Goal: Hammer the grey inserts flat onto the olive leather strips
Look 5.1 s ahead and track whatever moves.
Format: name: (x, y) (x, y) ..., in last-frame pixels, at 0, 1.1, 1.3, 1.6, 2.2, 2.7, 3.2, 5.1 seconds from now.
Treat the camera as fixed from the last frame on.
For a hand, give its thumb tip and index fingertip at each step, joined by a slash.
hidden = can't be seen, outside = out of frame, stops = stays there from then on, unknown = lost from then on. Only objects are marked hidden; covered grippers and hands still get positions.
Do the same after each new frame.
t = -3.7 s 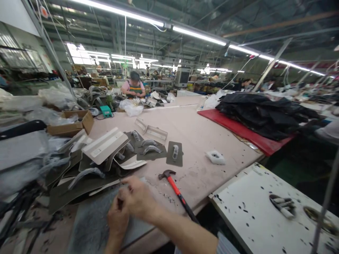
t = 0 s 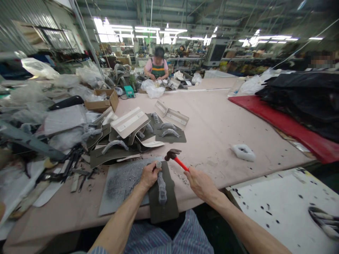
red and black claw hammer: (182, 166) (195, 178) (195, 178) (195, 178) (195, 178) (192, 178) (192, 152) (192, 178)
small metal cylindrical punch: (158, 166) (149, 164) (152, 166) (154, 167) (156, 167) (158, 170) (158, 169) hidden
olive leather panel with grey handle: (163, 192) (161, 197) (161, 196) (162, 194) (166, 196) (164, 200) (163, 197) hidden
left hand: (160, 169)/(162, 166) (155, 166)/(153, 163) (157, 168)/(155, 165) (158, 169)/(157, 166) (159, 170)/(159, 168) (159, 173)/(162, 171) (159, 173)/(162, 171) unknown
right hand: (187, 174)/(188, 177) (156, 185)/(160, 177) (155, 186)/(159, 182) (155, 186)/(160, 182) (167, 181)/(169, 176) (189, 175)/(189, 180) (189, 166)/(189, 171) (174, 119)/(177, 116)

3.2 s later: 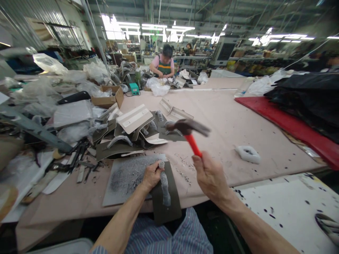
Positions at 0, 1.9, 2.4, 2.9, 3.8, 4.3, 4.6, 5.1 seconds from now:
red and black claw hammer: (196, 150) (194, 177) stops
small metal cylindrical punch: (161, 166) hidden hidden (150, 165) (142, 163) (153, 159) stops
olive leather panel with grey handle: (166, 106) (166, 106) (166, 105) (159, 116) (159, 183) (158, 187) stops
olive leather panel with grey handle: (182, 115) (179, 114) (187, 135) stops
right hand: (193, 162)/(192, 168) (178, 117)/(181, 114) (168, 106)/(172, 107) (166, 122)/(168, 125) (153, 180)/(158, 165) (156, 174)/(158, 173) (162, 172)/(161, 170) (195, 179)/(195, 178)

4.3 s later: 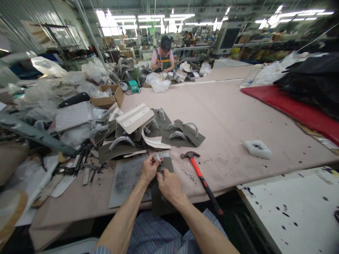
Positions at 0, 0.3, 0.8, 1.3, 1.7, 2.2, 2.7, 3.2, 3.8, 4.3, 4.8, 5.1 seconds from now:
red and black claw hammer: (200, 176) (200, 176) (199, 174) (190, 156) (199, 140) (193, 164) (199, 174) (199, 174) (196, 168) (197, 175) (182, 164) (180, 157)
small metal cylindrical punch: (156, 158) (157, 157) (158, 158) (161, 159) (161, 159) (161, 161) (143, 152) (153, 158) (155, 162) stops
left hand: (161, 159)/(159, 156) (161, 159)/(159, 157) (161, 159)/(160, 157) (162, 162)/(164, 160) (162, 163)/(164, 161) (162, 164)/(164, 159) (148, 150)/(148, 152) (158, 160)/(156, 159) (159, 164)/(159, 163) (160, 166)/(160, 163) (160, 167)/(162, 166) (160, 166)/(161, 166)
right hand: (159, 174)/(162, 172) (166, 171)/(165, 169) (200, 177)/(201, 176) (189, 161)/(191, 169) (191, 153)/(190, 159) (194, 168)/(195, 169) (162, 179)/(161, 176) (162, 178)/(163, 175) (190, 171)/(191, 169) (196, 180)/(197, 178) (184, 169)/(186, 175) (183, 164)/(185, 171)

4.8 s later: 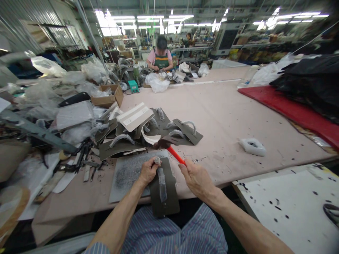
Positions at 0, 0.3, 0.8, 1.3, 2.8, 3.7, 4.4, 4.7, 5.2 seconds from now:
red and black claw hammer: (179, 159) (177, 151) (184, 162) (190, 166) (178, 165) (199, 172) stops
small metal cylindrical punch: (157, 161) (156, 159) (155, 158) (156, 158) (158, 164) (142, 160) (145, 159) (145, 159) (139, 159)
olive leather panel with grey handle: (164, 187) (163, 186) (163, 186) (164, 186) (162, 189) (172, 176) hidden hidden hidden
olive leather panel with grey handle: (188, 131) (188, 131) (188, 131) (188, 131) (188, 131) (188, 131) (185, 128) (185, 128) (164, 181)
left hand: (159, 164)/(161, 162) (159, 162)/(160, 162) (159, 160)/(159, 160) (160, 160)/(160, 161) (159, 165)/(162, 163) (147, 161)/(146, 161) (149, 161)/(147, 160) (149, 161)/(148, 160) (144, 159)/(144, 157)
right hand: (181, 164)/(183, 169) (180, 158)/(182, 165) (186, 168)/(190, 175) (191, 171)/(194, 180) (182, 169)/(185, 172) (179, 158)/(175, 156) (187, 126)/(192, 119) (188, 124)/(189, 119) (162, 173)/(161, 165)

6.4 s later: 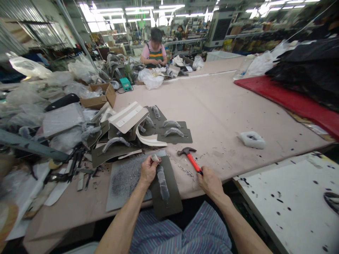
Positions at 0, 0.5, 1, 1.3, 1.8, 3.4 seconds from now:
red and black claw hammer: (197, 167) (189, 154) (174, 162) (189, 162) (199, 171) (195, 170)
small metal cylindrical punch: (155, 158) (159, 160) (158, 162) (159, 161) (146, 155) (156, 160)
left hand: (159, 160)/(159, 159) (160, 163)/(162, 161) (160, 164)/(162, 162) (159, 164)/(161, 160) (152, 156)/(151, 156) (159, 162)/(160, 159)
right hand: (199, 174)/(201, 173) (187, 163)/(189, 170) (183, 162)/(185, 167) (193, 166)/(194, 172) (162, 188)/(160, 185) (191, 167)/(192, 168)

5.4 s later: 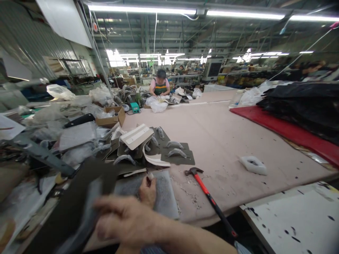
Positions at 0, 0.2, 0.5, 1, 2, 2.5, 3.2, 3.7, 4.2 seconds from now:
red and black claw hammer: (207, 193) (207, 193) (207, 193) (207, 193) (207, 193) (207, 193) (207, 193) (207, 193) (200, 189)
small metal cylindrical punch: hidden hidden (152, 175) (137, 180) (159, 183) (161, 190) (161, 190) (164, 192) (165, 194)
olive leather panel with grey handle: (155, 159) (155, 159) (152, 156) (166, 190) (170, 211) (171, 212) (171, 212) (172, 223) (171, 224)

